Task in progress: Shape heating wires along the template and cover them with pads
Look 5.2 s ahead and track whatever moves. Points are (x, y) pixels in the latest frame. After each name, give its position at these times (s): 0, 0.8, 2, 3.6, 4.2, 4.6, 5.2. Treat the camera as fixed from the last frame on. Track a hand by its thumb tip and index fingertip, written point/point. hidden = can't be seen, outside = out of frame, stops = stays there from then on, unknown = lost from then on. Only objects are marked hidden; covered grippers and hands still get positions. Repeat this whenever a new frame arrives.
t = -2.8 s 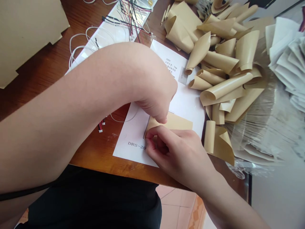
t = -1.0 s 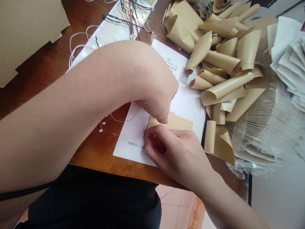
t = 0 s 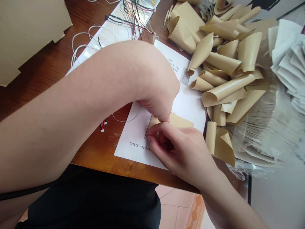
brown backing paper sheet: (173, 122) (172, 124) (173, 123) (174, 123) (178, 122) (179, 122) (181, 122)
right hand: (155, 137)/(152, 140) (154, 138)/(151, 142) (156, 136)/(155, 139) (158, 138)/(157, 142) stops

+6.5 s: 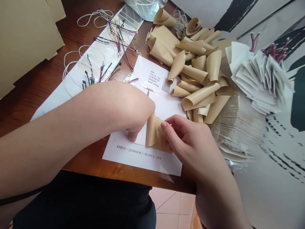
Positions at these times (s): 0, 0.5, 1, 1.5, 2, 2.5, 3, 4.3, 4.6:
brown backing paper sheet: (157, 134) (156, 133) (192, 132) (192, 126) (191, 120) (185, 120) (179, 125) (175, 138) (182, 129)
left hand: (131, 137)/(131, 123) (129, 138)/(128, 120) (125, 128)/(128, 119) (159, 120)/(150, 114) (172, 105)/(171, 111) (168, 114)/(175, 116) (163, 114)/(163, 117) (171, 117)/(163, 123) (177, 135)/(171, 134)
right hand: (159, 128)/(163, 137) (156, 130)/(171, 140) (214, 135)/(232, 145) unknown

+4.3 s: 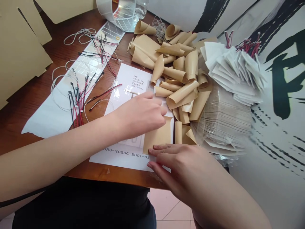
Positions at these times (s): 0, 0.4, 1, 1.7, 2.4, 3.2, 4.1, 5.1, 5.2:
brown backing paper sheet: (158, 137) (165, 128) (152, 116) (161, 147) stops
red and black lead wire with white connector: (103, 94) (103, 94) (103, 94) (109, 85) (131, 115) (133, 115) (139, 101) (141, 102) (141, 104)
left hand: (155, 117)/(148, 124) (161, 135)/(158, 134) (164, 149)/(169, 146) (104, 92)/(108, 89) (146, 110)/(144, 105) (150, 107)/(143, 110) (146, 99)/(136, 98) (137, 90)/(145, 82) (139, 90)/(146, 90)
right hand: (153, 158)/(158, 172) (165, 154)/(189, 187) (160, 103)/(161, 109) (150, 93)/(153, 110) (147, 89)/(148, 103) (155, 86)/(149, 94) (133, 105)/(137, 114) (133, 106)/(138, 116) (135, 104)/(141, 116)

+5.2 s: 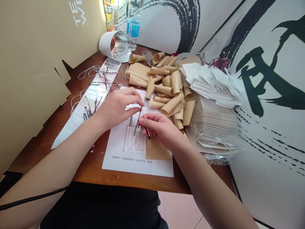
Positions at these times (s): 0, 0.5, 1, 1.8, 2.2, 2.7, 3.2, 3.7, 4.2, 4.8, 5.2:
red and black lead wire with white connector: (141, 118) (143, 114) (137, 115) (133, 119) (133, 119) (134, 118) (134, 119) (133, 119) (133, 122) (132, 119) (131, 121)
left hand: (138, 108)/(143, 107) (136, 100)/(140, 104) (130, 108)/(133, 109) (130, 112)/(135, 99) (136, 116)/(139, 108) (134, 114)/(137, 103) (132, 114)/(132, 111) (132, 115)/(132, 115) (131, 115)/(131, 115) (129, 109)/(133, 112) (133, 112)/(132, 114)
right hand: (135, 120)/(141, 127) (149, 105)/(140, 123) (142, 121)/(138, 114) (137, 122)/(134, 123) (137, 122)/(132, 122) (138, 122)/(135, 123) (139, 125)/(136, 126) (141, 123)/(138, 126) (132, 132)/(132, 125) (134, 128)/(133, 134) (132, 131)/(132, 139)

